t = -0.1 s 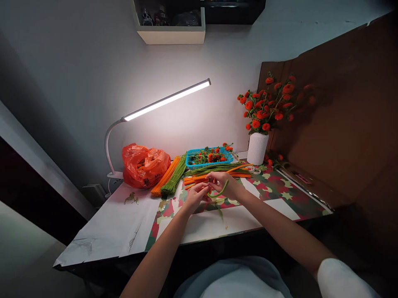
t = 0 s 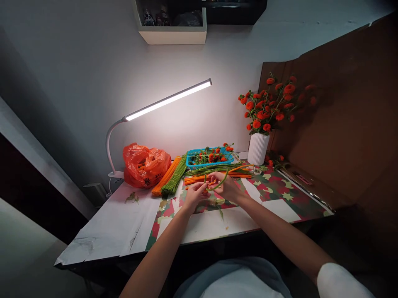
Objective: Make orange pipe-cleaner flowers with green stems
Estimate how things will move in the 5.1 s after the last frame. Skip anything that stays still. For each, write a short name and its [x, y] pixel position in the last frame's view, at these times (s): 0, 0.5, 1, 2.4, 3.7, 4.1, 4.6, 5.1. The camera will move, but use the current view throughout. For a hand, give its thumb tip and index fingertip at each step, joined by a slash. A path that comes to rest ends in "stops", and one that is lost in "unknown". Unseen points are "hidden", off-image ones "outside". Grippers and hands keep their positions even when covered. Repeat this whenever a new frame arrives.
right hand: [210, 187]/[205, 180] [204, 190]/[204, 190] [208, 185]/[211, 180] [209, 186]/[215, 186] [208, 187]/[210, 190] [209, 183]/[208, 183] [210, 184]/[208, 184] [213, 180]/[217, 187]

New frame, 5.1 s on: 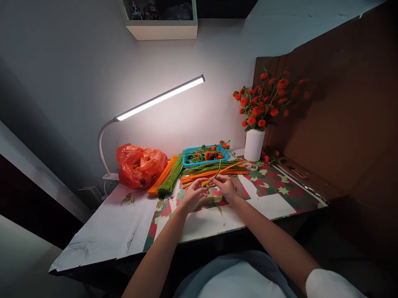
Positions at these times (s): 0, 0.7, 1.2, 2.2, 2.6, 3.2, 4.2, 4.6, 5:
left hand: [209, 188]/[208, 180] [206, 184]/[205, 184] [206, 183]/[205, 183] [206, 184]/[204, 183] [206, 181]/[202, 183] [204, 180]/[200, 184] [206, 183]/[205, 188] [208, 189]/[208, 192] [203, 181]/[203, 188]
right hand: [210, 178]/[214, 184] [206, 190]/[204, 192] [207, 186]/[205, 186] [211, 184]/[207, 185] [209, 182]/[209, 182] [208, 183]/[210, 183] [208, 183]/[209, 187] [206, 187]/[209, 189] [207, 186]/[206, 186]

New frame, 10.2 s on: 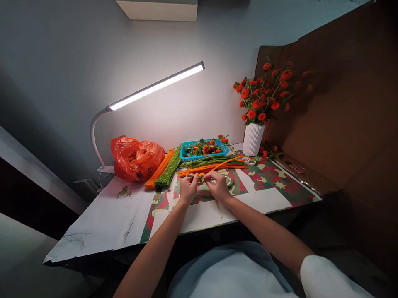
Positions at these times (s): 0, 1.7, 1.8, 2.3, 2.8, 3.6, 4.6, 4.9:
left hand: [201, 173]/[201, 182] [206, 179]/[206, 182] [204, 176]/[204, 181] [203, 175]/[202, 181] [203, 177]/[205, 180] [202, 176]/[200, 175] [205, 178]/[204, 174] [206, 178]/[205, 180]
right hand: [206, 180]/[203, 181] [205, 176]/[209, 178] [205, 176]/[209, 176] [203, 176]/[203, 179] [203, 176]/[206, 180] stops

